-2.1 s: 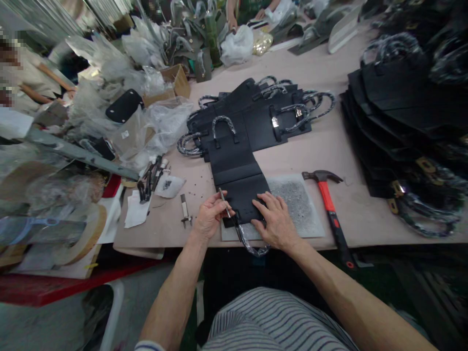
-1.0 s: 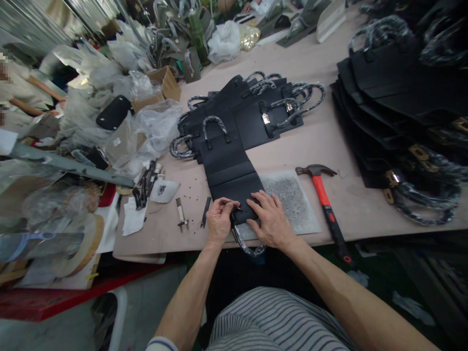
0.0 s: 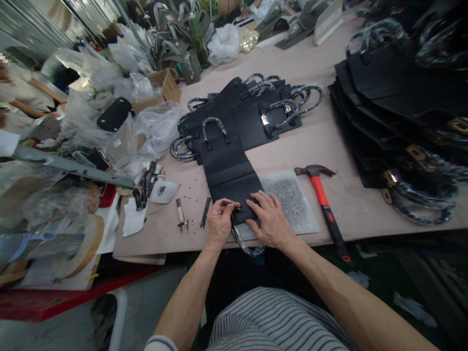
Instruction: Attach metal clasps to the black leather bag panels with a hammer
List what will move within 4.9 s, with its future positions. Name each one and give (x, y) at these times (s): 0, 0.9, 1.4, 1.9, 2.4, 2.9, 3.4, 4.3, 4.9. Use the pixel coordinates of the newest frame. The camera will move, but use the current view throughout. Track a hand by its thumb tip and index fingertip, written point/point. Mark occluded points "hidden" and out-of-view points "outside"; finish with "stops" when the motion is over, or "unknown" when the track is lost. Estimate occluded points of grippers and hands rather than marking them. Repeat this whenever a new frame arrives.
claw hammer with red and black handle: (322, 202) (322, 202) (324, 198) (325, 203) (273, 208) (282, 186) (282, 202) (333, 206) (333, 206)
thin metal hole punch: (232, 205) (236, 206) (237, 203) (239, 207) (242, 207) (242, 205) (243, 206) (244, 212) (197, 197)
left hand: (233, 203)/(233, 204) (237, 206)/(241, 207) (237, 204)/(240, 204) (241, 208)/(244, 208) (242, 209)/(246, 209) (242, 209)/(246, 210) (243, 210)/(246, 210) (243, 213)/(247, 213) (196, 197)/(195, 196)
right hand: (249, 220)/(247, 202) (249, 221)/(247, 204) (317, 203)/(322, 193) (314, 196)/(318, 201) (284, 219)/(296, 226) (283, 214)/(295, 223) (286, 216)/(297, 223) (257, 212)/(259, 193) (252, 216)/(254, 196)

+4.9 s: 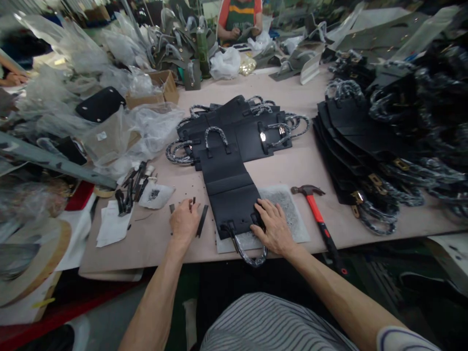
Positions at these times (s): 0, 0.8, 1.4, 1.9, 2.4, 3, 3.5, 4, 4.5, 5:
black leather bag panel with handles: (227, 185) (227, 185) (227, 185) (227, 185) (249, 181) (249, 206) (251, 213) (248, 216) (248, 216) (245, 218)
flat dark metal chisel punch: (202, 220) (203, 218) (207, 210) (208, 212) (208, 212) hidden hidden hidden hidden hidden
left hand: (197, 204)/(195, 202) (206, 215)/(202, 216) (213, 211)/(205, 207) (204, 222)/(202, 216) unknown
right hand: (254, 225)/(255, 205) (254, 224)/(255, 205) (254, 224)/(255, 205) (267, 255)/(255, 242) (319, 198)/(307, 203) (304, 247)/(300, 252) (319, 273)/(307, 262) (308, 276)/(297, 257) (308, 271)/(296, 254) (303, 270)/(298, 254)

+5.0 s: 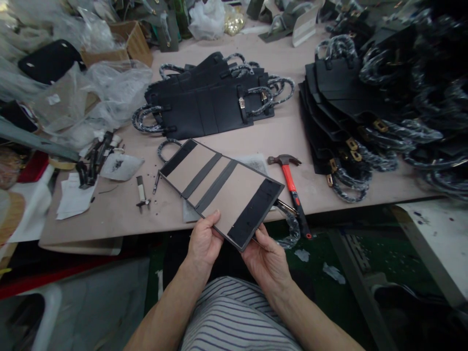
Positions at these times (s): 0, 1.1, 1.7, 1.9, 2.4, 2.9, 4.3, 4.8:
black leather bag panel with handles: (218, 190) (215, 190) (215, 190) (214, 189) (214, 187) (213, 187) (369, 82) (372, 66)
right hand: (257, 230)/(256, 217) (255, 229)/(255, 216) (255, 230)/(255, 218) (254, 228)/(254, 218) (253, 229)/(255, 217) (249, 235)/(251, 222) (404, 114)/(395, 112) (457, 66)/(443, 64)

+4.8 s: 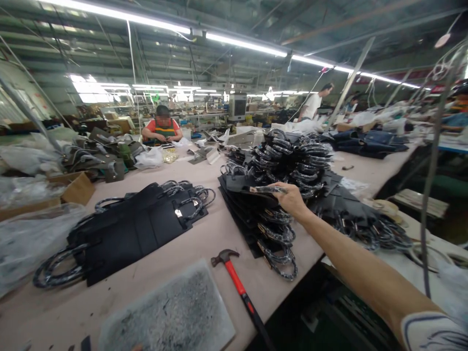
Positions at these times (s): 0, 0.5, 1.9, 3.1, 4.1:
black leather bag panel with handles: (246, 185) (214, 259) (224, 296) (226, 288) (199, 309)
right hand: (271, 192)/(267, 190) (249, 290)/(247, 269) outside/(256, 333) outside/(256, 321) outside

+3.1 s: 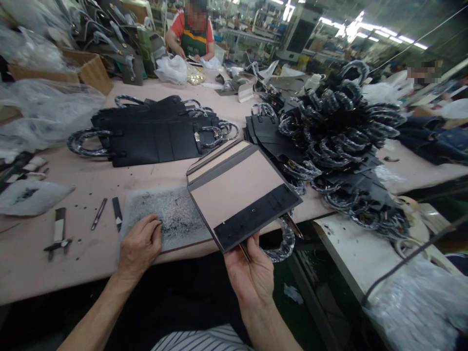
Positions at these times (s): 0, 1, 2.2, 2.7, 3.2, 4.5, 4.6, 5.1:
black leather bag panel with handles: (240, 194) (217, 195) (166, 214) (165, 213) (164, 203) (166, 194) stops
left hand: (158, 228)/(162, 223) (156, 224)/(157, 222) (106, 261)/(152, 237) (106, 260)/(147, 237) (127, 244)/(153, 231) (117, 216)/(112, 223) stops
right hand: (254, 235)/(259, 222) (229, 243)/(232, 231) (186, 289)/(166, 277) (186, 292)/(163, 280) (180, 263)/(163, 259) (175, 253)/(163, 251) stops

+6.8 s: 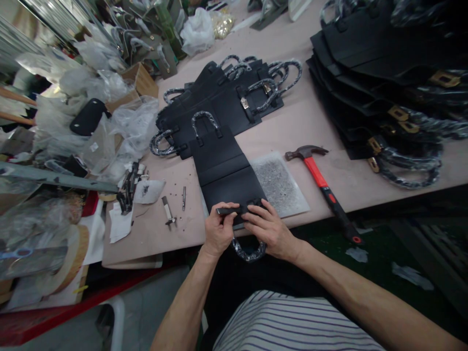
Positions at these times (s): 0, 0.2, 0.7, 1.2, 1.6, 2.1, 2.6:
claw hammer with red and black handle: (322, 184) (322, 184) (322, 184) (311, 187) (298, 190) (275, 205) (364, 170)
flat dark metal chisel punch: (228, 211) (230, 214) (233, 209) (237, 209) stops
left hand: (233, 213)/(231, 208) (235, 216)/(234, 210) (236, 212)/(239, 207) (238, 213)/(242, 208) stops
right hand: (255, 232)/(242, 229) (261, 235)/(243, 229) (309, 201)/(303, 188) unknown

